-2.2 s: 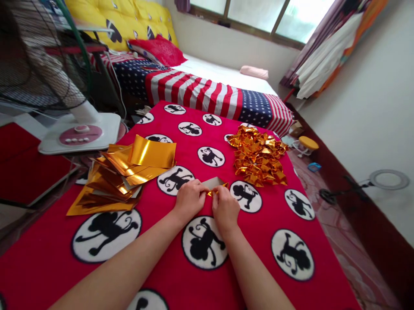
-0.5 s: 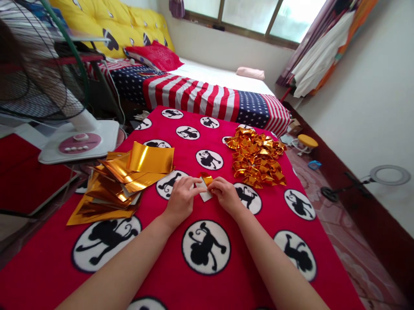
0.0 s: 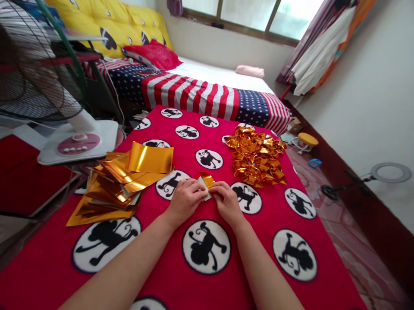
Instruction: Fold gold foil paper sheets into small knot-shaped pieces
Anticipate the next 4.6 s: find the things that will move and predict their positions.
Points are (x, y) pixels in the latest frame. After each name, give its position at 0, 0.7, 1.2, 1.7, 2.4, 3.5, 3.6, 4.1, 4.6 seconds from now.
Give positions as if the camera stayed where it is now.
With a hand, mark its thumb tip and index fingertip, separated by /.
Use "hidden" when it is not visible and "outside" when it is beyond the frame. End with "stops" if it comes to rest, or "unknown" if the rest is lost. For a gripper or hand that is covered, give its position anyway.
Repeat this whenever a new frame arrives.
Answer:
left hand: (206, 196)/(209, 195) (207, 198)/(206, 200) (204, 196)/(204, 200) (204, 196)/(203, 199) (203, 196)/(202, 197) (203, 195)/(207, 193) (199, 190)/(203, 188) (190, 191)/(185, 200) (196, 196)/(198, 199)
right hand: (216, 193)/(208, 193) (213, 202)/(210, 201) (213, 198)/(211, 200) (213, 198)/(213, 200) (213, 197)/(213, 201) (212, 196)/(207, 195) (213, 194)/(207, 194) (218, 189)/(211, 192) (215, 191)/(212, 191)

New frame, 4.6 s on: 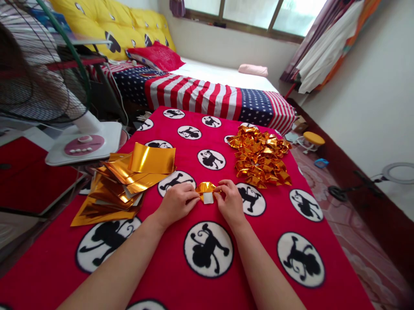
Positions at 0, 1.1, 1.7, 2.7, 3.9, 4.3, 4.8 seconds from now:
left hand: (198, 197)/(200, 200) (201, 201)/(207, 201) (202, 200)/(207, 198) (198, 191)/(205, 191) (199, 190)/(198, 193) (199, 189)/(198, 192) (201, 188)/(199, 189)
right hand: (217, 192)/(214, 192) (218, 199)/(213, 195) (216, 201)/(212, 194) (215, 198)/(212, 191) (217, 195)/(215, 197) stops

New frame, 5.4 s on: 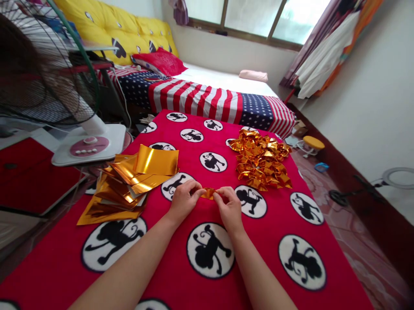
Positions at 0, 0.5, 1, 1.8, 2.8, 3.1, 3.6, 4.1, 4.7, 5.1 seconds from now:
left hand: (205, 189)/(202, 193) (206, 192)/(204, 197) (207, 193)/(204, 198) (207, 191)/(205, 195) (209, 192)/(205, 199) (207, 191)/(200, 199) (205, 189)/(199, 196) (212, 199)/(209, 195) (212, 205)/(210, 204) (210, 203)/(206, 207)
right hand: (216, 193)/(214, 195) (210, 196)/(209, 199) (212, 195)/(210, 199) (214, 195)/(213, 206) (215, 195)/(213, 198) (214, 195)/(213, 202) (211, 195)/(211, 203) (220, 192)/(217, 197) (216, 192)/(214, 198) (214, 194)/(211, 197)

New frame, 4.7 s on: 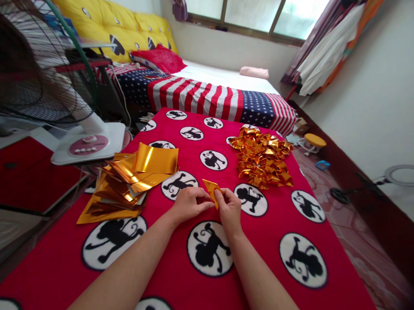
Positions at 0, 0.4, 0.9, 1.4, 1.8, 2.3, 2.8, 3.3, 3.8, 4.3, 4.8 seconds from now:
left hand: (212, 203)/(210, 202) (211, 201)/(206, 206) (210, 201)/(207, 206) (210, 201)/(205, 207) (205, 200)/(203, 207) (205, 200)/(203, 207) (205, 200)/(202, 207) (206, 200)/(202, 207) (206, 200)/(202, 207) (207, 201)/(203, 206) (209, 199)/(210, 202)
right hand: (216, 191)/(214, 197) (214, 192)/(211, 196) (213, 192)/(211, 195) (213, 193)/(211, 195) (214, 193)/(211, 196) (213, 193)/(211, 196) (213, 193)/(211, 196) (213, 192)/(211, 195) (214, 193)/(211, 196) (214, 193)/(212, 196) (220, 191)/(223, 184)

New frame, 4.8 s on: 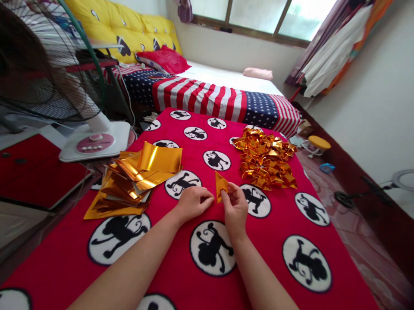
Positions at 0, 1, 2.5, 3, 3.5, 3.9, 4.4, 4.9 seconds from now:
small folded gold foil sheet: (221, 186) (213, 185) (213, 188) (211, 188) (208, 188) stops
left hand: (212, 199)/(213, 202) (205, 182)/(205, 181) (204, 190)/(214, 188) (201, 189)/(209, 186) (200, 189)/(207, 187) (201, 190)/(207, 185) (201, 190)/(207, 185) (199, 187)/(201, 188)
right hand: (224, 191)/(226, 185) (216, 188)/(216, 183) (213, 191)/(213, 185) (212, 193)/(210, 184) (212, 193)/(208, 187) (215, 191)/(211, 188) (217, 190)/(212, 188) (217, 189)/(214, 191)

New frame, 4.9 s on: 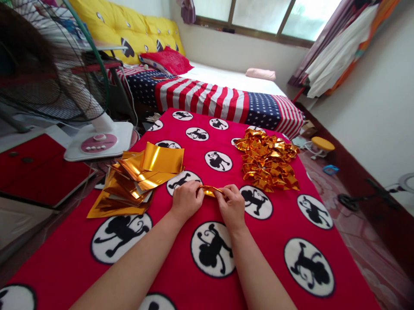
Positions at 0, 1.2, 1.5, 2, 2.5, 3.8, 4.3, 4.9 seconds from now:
left hand: (201, 188)/(203, 188) (203, 191)/(208, 190) (207, 192)/(212, 192) (210, 192)/(212, 191) (209, 190)/(211, 192) (210, 190)/(210, 188) (213, 194)/(210, 190) (212, 196)/(210, 195)
right hand: (218, 190)/(215, 191) (220, 190)/(223, 187) (220, 190)/(226, 184) (215, 193)/(216, 196) (216, 191)/(217, 195) (218, 195)/(217, 196) (216, 195)/(215, 194) (216, 194)/(212, 189)

